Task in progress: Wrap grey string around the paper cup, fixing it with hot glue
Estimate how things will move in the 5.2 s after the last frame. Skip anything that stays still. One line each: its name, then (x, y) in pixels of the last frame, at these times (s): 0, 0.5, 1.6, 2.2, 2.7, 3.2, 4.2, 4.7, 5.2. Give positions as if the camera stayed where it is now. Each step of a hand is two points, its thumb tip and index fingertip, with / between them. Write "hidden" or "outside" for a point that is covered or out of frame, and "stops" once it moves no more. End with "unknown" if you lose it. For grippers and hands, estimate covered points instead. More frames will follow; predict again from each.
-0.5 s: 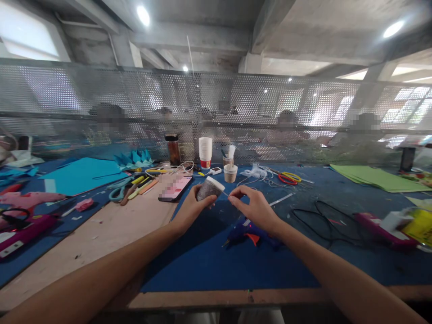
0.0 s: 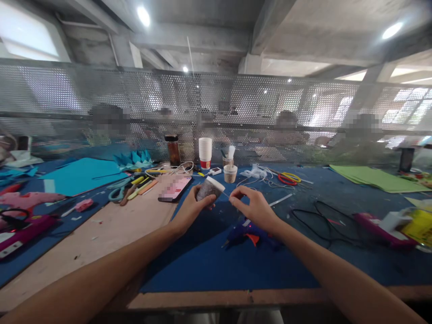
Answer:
string-wrapped paper cup: (210, 190) (210, 190) (212, 192) (213, 193) (215, 193) (216, 195) stops
left hand: (217, 193)/(209, 189) (217, 193)/(210, 189) (216, 194)/(212, 190) (217, 195)/(216, 191) (217, 196)/(218, 192) stops
right hand: (232, 198)/(231, 202) (234, 196)/(233, 201) (235, 197)/(234, 202) (234, 198)/(233, 202) (234, 198)/(233, 201) (234, 198)/(233, 201) (233, 198)/(234, 203) (231, 200)/(231, 192) (230, 199)/(230, 191)

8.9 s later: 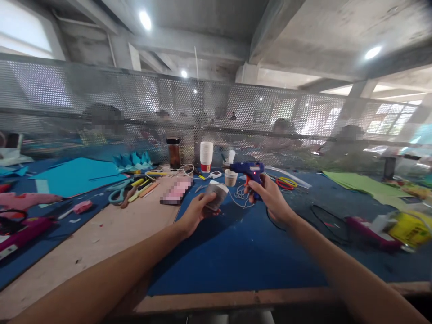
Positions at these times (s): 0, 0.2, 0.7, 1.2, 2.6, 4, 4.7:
blue hot glue gun: (248, 172) (251, 176) (248, 187) (245, 193) stops
right hand: (249, 181)/(251, 182) (248, 188)/(251, 190) (244, 198)/(242, 199) (243, 200)/(243, 202) (242, 202)/(242, 197) stops

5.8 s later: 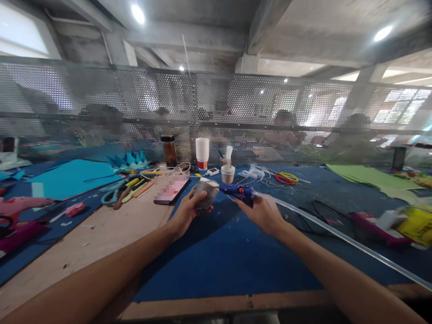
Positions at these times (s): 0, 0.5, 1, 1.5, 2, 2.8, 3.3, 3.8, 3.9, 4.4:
blue hot glue gun: (239, 192) (239, 192) (239, 192) (239, 192) (239, 191) (243, 186) (242, 222) (243, 232) stops
right hand: (238, 199)/(239, 194) (238, 199)/(239, 195) (238, 199)/(239, 195) (238, 199)/(239, 194) (238, 199)/(240, 194) (238, 195)/(241, 194) (243, 221)/(259, 231) (236, 195)/(231, 183) (233, 197)/(226, 182) (231, 193)/(231, 198)

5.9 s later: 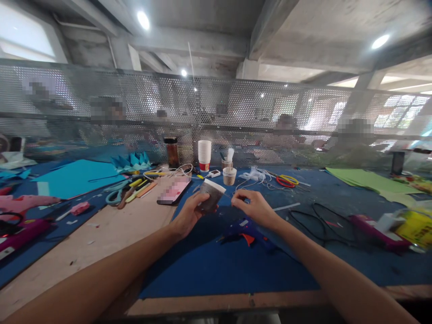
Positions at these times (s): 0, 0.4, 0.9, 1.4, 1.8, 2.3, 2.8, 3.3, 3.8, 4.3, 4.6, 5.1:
string-wrapped paper cup: (211, 195) (212, 196) (214, 197) (216, 199) (217, 199) (218, 199) (219, 200) (215, 196) (209, 192) (205, 188) stops
left hand: (210, 194)/(215, 195) (210, 195)/(217, 195) (210, 196)/(218, 196) (211, 199)/(219, 197) (212, 199)/(220, 198) (212, 199)/(221, 198) (213, 197)/(222, 199) (219, 198)/(218, 194) (208, 192)/(213, 193) (202, 187)/(211, 189) stops
right hand: (234, 201)/(234, 208) (234, 201)/(234, 207) (233, 200)/(234, 207) (234, 201)/(235, 207) (234, 202)/(234, 208) (234, 201)/(233, 206) (232, 199)/(230, 194) (230, 201)/(230, 189) (237, 185)/(234, 200) (239, 192)/(242, 197) (251, 236)/(263, 234) (255, 231)/(264, 231)

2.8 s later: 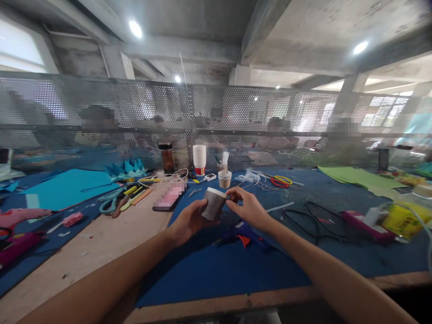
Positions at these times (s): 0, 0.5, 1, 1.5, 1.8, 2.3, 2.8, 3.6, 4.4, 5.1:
string-wrapped paper cup: (214, 203) (210, 200) (205, 196) (200, 192) (200, 192) (201, 191) (191, 188) (203, 192) (205, 194) (207, 193)
blue hot glue gun: (240, 234) (240, 234) (240, 234) (240, 234) (238, 233) (241, 227) (255, 199) (240, 179) (234, 200) (233, 202)
grey string: (228, 200) (226, 202) (228, 198) (230, 197) (227, 224) stops
left hand: (208, 201)/(218, 202) (214, 201)/(214, 197) (203, 196)/(209, 197) (197, 191)/(206, 193) (198, 192)/(206, 192) (198, 190)/(205, 191) (190, 187)/(198, 188) (199, 193)/(207, 190) (202, 196)/(208, 195) (203, 198)/(207, 195)
right hand: (227, 202)/(225, 197) (225, 204)/(224, 192) (231, 188)/(229, 202) (233, 195)/(237, 199) (247, 237)/(259, 234) (250, 232)/(259, 232) (267, 207)/(263, 210) (245, 187)/(246, 192) (229, 208)/(233, 210) (230, 212)/(237, 213)

